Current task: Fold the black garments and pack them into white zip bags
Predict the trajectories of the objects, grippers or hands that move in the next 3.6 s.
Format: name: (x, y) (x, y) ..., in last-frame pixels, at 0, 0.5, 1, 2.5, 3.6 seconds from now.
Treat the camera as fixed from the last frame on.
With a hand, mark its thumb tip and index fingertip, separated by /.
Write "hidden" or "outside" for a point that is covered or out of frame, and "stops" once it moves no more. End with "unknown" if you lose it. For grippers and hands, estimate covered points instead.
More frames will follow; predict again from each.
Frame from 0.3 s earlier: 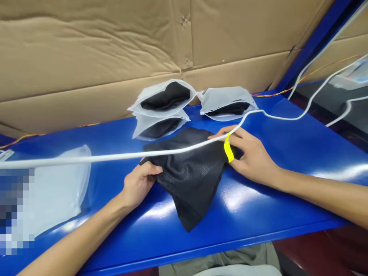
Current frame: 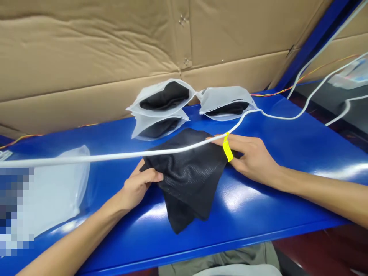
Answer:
black fabric sleeve with orange lettering: (189, 173) (200, 184) (201, 179) (202, 183) (203, 175)
left hand: (167, 174)/(167, 176) (180, 198)/(209, 174) (195, 228)/(217, 189) (184, 179)/(202, 158) (185, 183)/(200, 158)
right hand: (230, 154)/(202, 143) (230, 154)/(204, 151) (214, 156)/(209, 141) (223, 193)/(205, 188) (215, 203)/(206, 179)

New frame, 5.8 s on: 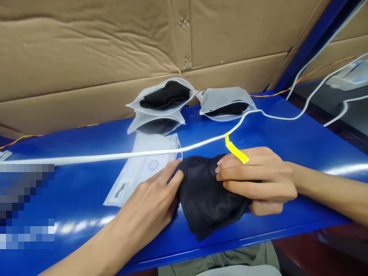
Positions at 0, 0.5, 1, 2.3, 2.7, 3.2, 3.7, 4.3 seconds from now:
black fabric sleeve with orange lettering: (210, 195) (205, 195) (206, 188) (201, 205) (201, 205) (201, 196) (203, 219) (205, 213)
white zip bag: (144, 169) (144, 161) (157, 158) (179, 143) (181, 142) (183, 140) (189, 141) (196, 140)
left hand: (164, 192)/(185, 178) (152, 175)/(169, 150) (160, 174)/(178, 169) (176, 176)/(199, 159) (177, 172)/(194, 148) (166, 170)/(188, 162) (179, 179)/(201, 162) (175, 178)/(211, 166)
right hand: (248, 193)/(227, 196) (239, 192)/(224, 190) (224, 192)/(214, 189) (214, 200)/(203, 198) (213, 194)/(200, 193) (218, 193)/(204, 187) (215, 206)/(203, 206) (214, 191)/(204, 191)

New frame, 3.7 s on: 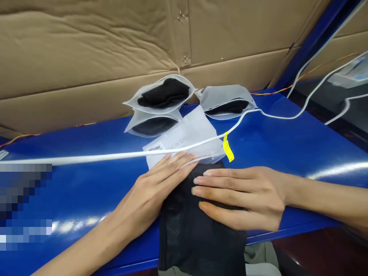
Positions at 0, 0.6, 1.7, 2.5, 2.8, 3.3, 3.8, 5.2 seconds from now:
black fabric sleeve with orange lettering: (200, 221) (203, 215) (205, 209) (199, 178) (206, 175) (206, 178) (209, 179) (203, 178)
white zip bag: (185, 142) (191, 141) (191, 140) (190, 141) (189, 143) (191, 147) (192, 148) (200, 157)
left hand: (176, 179)/(199, 163) (173, 179)/(209, 168) (173, 183)/(205, 159) (169, 171)/(180, 166) (175, 176)/(191, 166) (176, 180)/(197, 170) (178, 186)/(196, 174) (191, 185)/(208, 159)
right hand: (213, 207)/(200, 208) (212, 192)/(202, 192) (213, 182)/(199, 184) (225, 162)/(199, 159) (227, 157)/(204, 150) (223, 168)/(197, 168) (220, 175)/(198, 157) (214, 177)/(198, 174)

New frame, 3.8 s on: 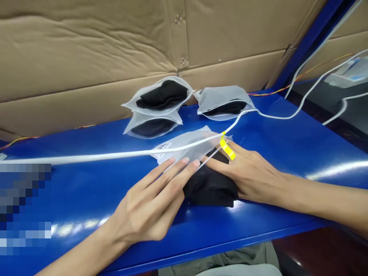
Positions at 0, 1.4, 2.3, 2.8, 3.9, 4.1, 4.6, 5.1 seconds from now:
black fabric sleeve with orange lettering: (207, 180) (201, 178) (187, 155) (169, 152) (110, 151) (108, 148) (107, 155) (107, 155)
white zip bag: (190, 149) (198, 157) (185, 149) (164, 148) (104, 151) (100, 152) (100, 155) (100, 155)
left hand: (176, 188)/(194, 175) (190, 186)/(206, 159) (179, 174)/(191, 161) (164, 169)/(173, 141) (107, 160)/(117, 143) (123, 146)/(121, 131) (186, 193)/(192, 158) (185, 194)/(191, 159)
right hand: (218, 175)/(196, 158) (212, 178)/(196, 175) (211, 175)/(196, 171) (211, 176)/(199, 175) (209, 176)/(195, 172) (208, 177)/(195, 170) (208, 183)/(192, 158) (209, 183)/(192, 162)

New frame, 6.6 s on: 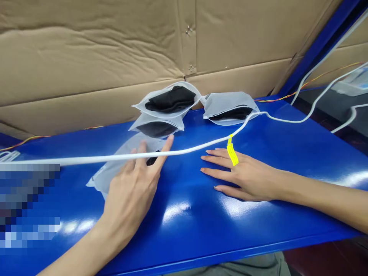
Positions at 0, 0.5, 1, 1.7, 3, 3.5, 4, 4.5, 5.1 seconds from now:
black fabric sleeve with orange lettering: (133, 159) (165, 162) (189, 166) (212, 181) (223, 192) (221, 178) (219, 177) (215, 163) (216, 161)
white zip bag: (127, 163) (159, 162) (189, 162) (213, 176) (172, 159) (168, 171) (145, 184) (125, 182) (103, 180)
left hand: (153, 166)/(170, 140) (173, 185)/(200, 155) (186, 178)/(184, 148) (199, 203)/(209, 160) (160, 176)/(168, 152) (192, 218)/(188, 174) (178, 178)/(185, 155) unknown
right hand: (217, 187)/(200, 173) (216, 190)/(203, 182) (224, 195)/(201, 189) (223, 182)/(209, 181) (235, 200)/(232, 210) (234, 188)/(222, 188) (234, 190)/(213, 177) (226, 174)/(213, 156) (220, 176)/(213, 156)

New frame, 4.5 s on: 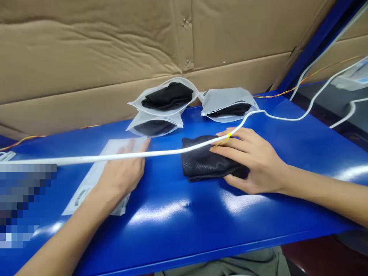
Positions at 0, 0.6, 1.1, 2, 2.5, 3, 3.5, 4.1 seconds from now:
black fabric sleeve with orange lettering: (213, 159) (213, 158) (212, 160) (206, 162) (205, 159) (206, 154) (209, 142) (203, 143)
white zip bag: (121, 181) (98, 179) stops
right hand: (224, 170)/(211, 153) (218, 173)/(210, 153) (223, 141)/(233, 148) (223, 145)/(220, 130) (215, 195)/(202, 166) (232, 147)/(222, 135) unknown

